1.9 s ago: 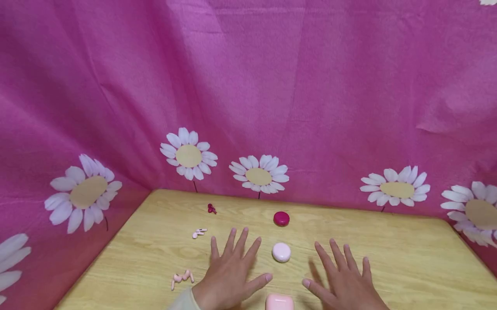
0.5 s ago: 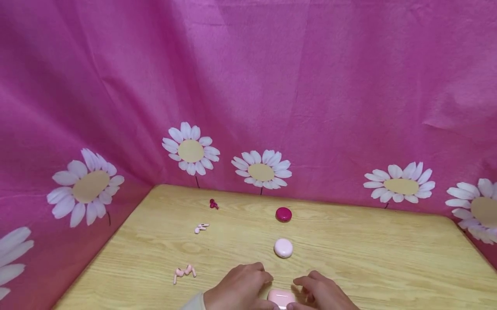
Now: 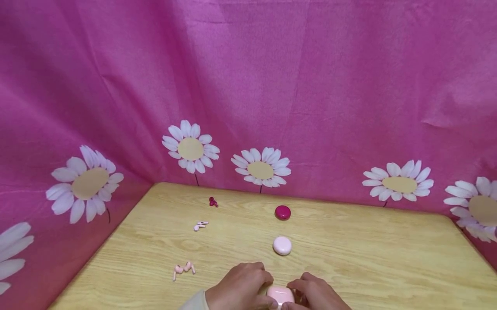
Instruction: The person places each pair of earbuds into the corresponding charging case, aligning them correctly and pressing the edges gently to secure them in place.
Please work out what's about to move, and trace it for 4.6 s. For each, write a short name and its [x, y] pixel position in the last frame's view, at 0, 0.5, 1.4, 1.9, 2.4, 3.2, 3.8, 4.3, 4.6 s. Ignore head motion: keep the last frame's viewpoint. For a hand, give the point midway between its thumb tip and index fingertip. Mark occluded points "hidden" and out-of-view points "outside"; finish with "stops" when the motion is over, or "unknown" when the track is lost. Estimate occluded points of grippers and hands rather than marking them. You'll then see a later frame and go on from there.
pink rectangular charging case: [280, 296] [281, 297] [282, 296] [283, 290] [285, 276] [286, 260] stops
left hand: [276, 292] [277, 292] [277, 290] [278, 280] [280, 266] [281, 250] [281, 246] [281, 251] [281, 250]
right hand: [287, 293] [287, 295] [288, 291] [287, 284] [289, 270] [295, 255] stops

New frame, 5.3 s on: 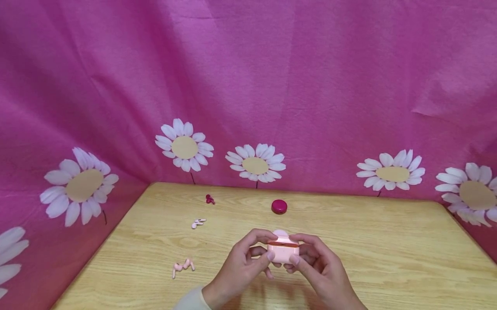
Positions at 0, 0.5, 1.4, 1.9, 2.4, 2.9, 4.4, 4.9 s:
pink rectangular charging case: [283, 251] [284, 251] [284, 248] [284, 247] [284, 247] [284, 247] [288, 240] [288, 241]
left hand: [278, 242] [278, 240] [277, 237] [278, 238] [278, 237] [279, 238] [238, 238] [197, 242]

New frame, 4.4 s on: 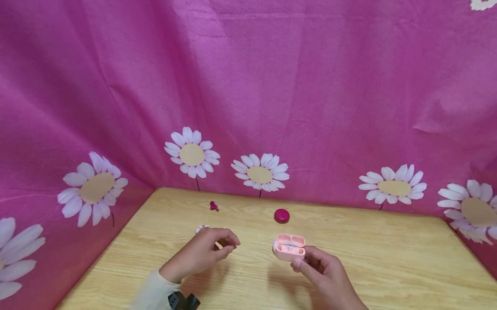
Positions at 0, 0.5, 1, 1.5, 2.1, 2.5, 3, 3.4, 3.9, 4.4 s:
pink earbud: [180, 273] [180, 273] [180, 273] [180, 273] [182, 273] [183, 274] [180, 272] [190, 254] [224, 238] [253, 233]
left hand: [242, 244] [201, 247] [189, 258] [188, 263] [187, 264] [188, 265] [187, 263] [197, 247] [229, 233] [257, 229]

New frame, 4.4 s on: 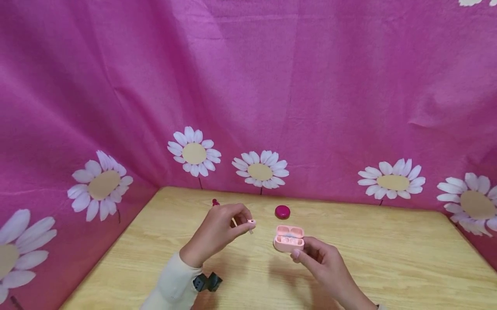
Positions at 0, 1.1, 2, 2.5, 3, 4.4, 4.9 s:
pink earbud: [252, 224] [276, 233] [278, 239] stops
left hand: [257, 223] [278, 231] [281, 235] [281, 236] [281, 237] [279, 235] [273, 229]

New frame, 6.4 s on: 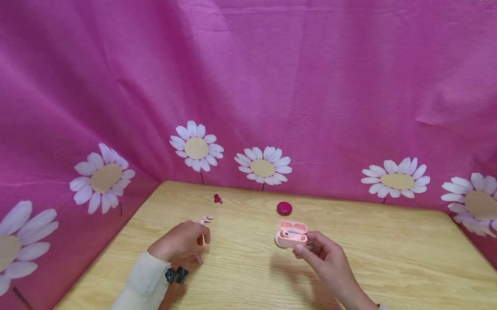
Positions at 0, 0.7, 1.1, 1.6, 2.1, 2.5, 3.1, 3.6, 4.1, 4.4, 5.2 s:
pink earbud: [198, 258] [199, 258] [199, 258] [198, 259] [203, 251] [218, 232] [250, 216] [273, 214] [285, 217] [288, 218] [295, 226]
left hand: [211, 244] [204, 251] [203, 252] [202, 253] [210, 245] [222, 227] [251, 212] [272, 209] [286, 212] [288, 213] [295, 222]

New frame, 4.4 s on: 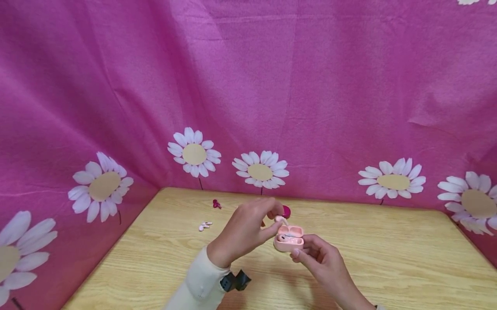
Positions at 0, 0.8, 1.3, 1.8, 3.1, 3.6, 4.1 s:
pink earbud: [282, 220] [288, 228] [294, 233] [295, 237] [295, 239] [298, 238] [300, 236]
left hand: [285, 216] [292, 225] [297, 230] [297, 233] [297, 234] [293, 218] [288, 215]

